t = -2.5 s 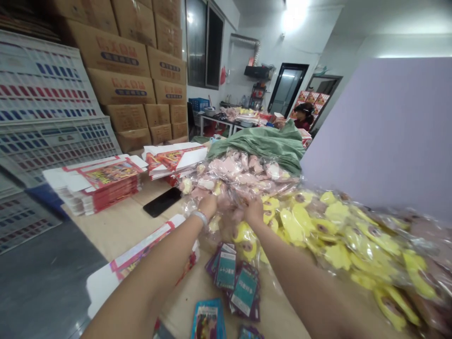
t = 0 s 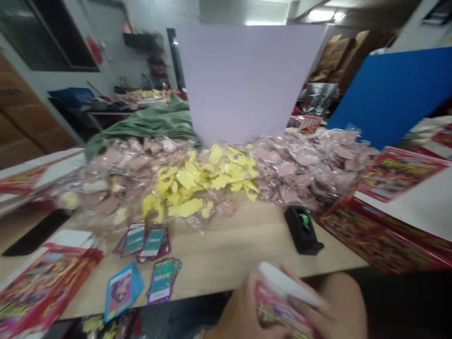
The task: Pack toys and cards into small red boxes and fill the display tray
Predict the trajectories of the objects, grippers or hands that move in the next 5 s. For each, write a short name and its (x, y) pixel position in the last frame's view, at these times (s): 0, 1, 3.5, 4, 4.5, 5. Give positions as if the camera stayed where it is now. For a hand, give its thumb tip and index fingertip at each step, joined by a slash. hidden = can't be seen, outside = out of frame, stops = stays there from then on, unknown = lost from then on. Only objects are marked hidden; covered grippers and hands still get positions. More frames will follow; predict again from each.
small red toy box: (282, 309) outside (264, 229) outside outside (444, 194)
small red toy box: (39, 281) (39, 281) hidden (375, 241) (357, 247) (355, 249)
left hand: outside/(270, 285) outside/(274, 299) unknown
right hand: (296, 293)/(280, 278) outside/(255, 314) (260, 224)/(271, 218) outside outside (441, 174)/outside

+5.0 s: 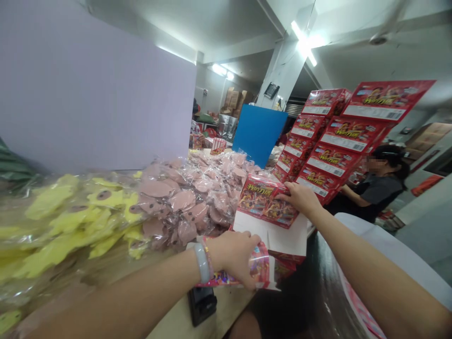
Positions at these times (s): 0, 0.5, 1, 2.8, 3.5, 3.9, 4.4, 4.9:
small red toy box: (280, 206) (274, 219) stops
small red toy box: (251, 267) outside outside outside outside outside outside outside
left hand: (258, 290)/(259, 248) outside/(174, 287) outside outside outside unknown
right hand: (276, 192)/(283, 187) outside outside (204, 304)/(205, 305) outside/(167, 318) outside unknown

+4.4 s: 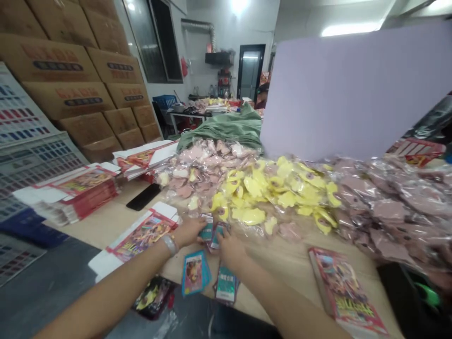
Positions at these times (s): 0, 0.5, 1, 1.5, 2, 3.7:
small red toy box: (343, 287) (343, 287) (343, 287) (343, 287) (369, 305) outside
pink toy in clear bag: (288, 230) (288, 230) (288, 230) (291, 225) outside hidden
small bunch of trading cards: hidden hidden (249, 236) (288, 232) outside hidden
left hand: (201, 239)/(208, 226) (199, 240)/(202, 243) (232, 229)/(237, 227) (299, 289)/(327, 281) (346, 308)/(396, 304) outside
right hand: (214, 250)/(216, 237) (220, 249)/(219, 249) (256, 234)/(252, 228) (290, 211)/(289, 210) outside outside

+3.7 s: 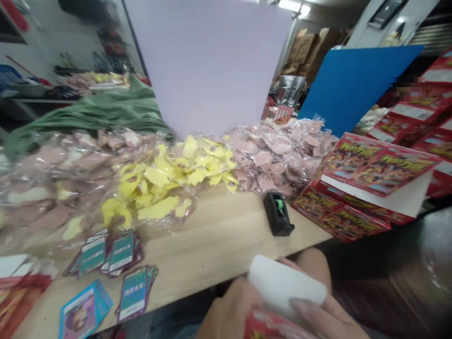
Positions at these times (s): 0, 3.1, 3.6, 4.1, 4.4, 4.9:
small red toy box: (282, 311) hidden hidden outside (404, 175) (400, 176)
small red toy box: (18, 297) (18, 297) (145, 247) (269, 199) (330, 212) (309, 227)
left hand: (267, 333)/(262, 292) (8, 268)/outside unknown

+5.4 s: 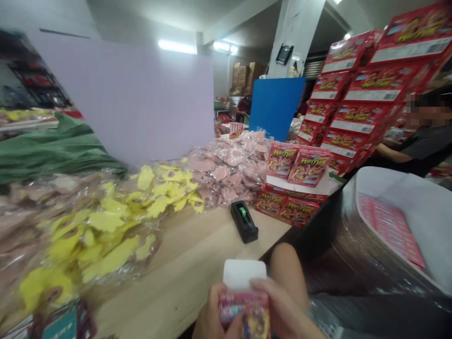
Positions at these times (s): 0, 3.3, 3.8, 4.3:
small red toy box: (244, 309) (208, 265) stops
left hand: (237, 312)/(226, 294) outside unknown
right hand: (255, 271)/(238, 273) outside outside outside

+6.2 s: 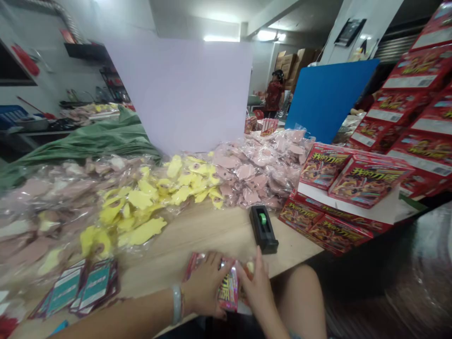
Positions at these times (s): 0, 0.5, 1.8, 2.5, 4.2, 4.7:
small red toy box: (215, 281) (207, 289) outside outside (184, 259) (191, 257)
left hand: (223, 318)/(236, 261) (214, 317)/(222, 266) outside/(202, 300) outside/(218, 316) outside unknown
right hand: (246, 264)/(258, 249) (231, 279)/(230, 290) outside/(206, 330) outside/(217, 325) unknown

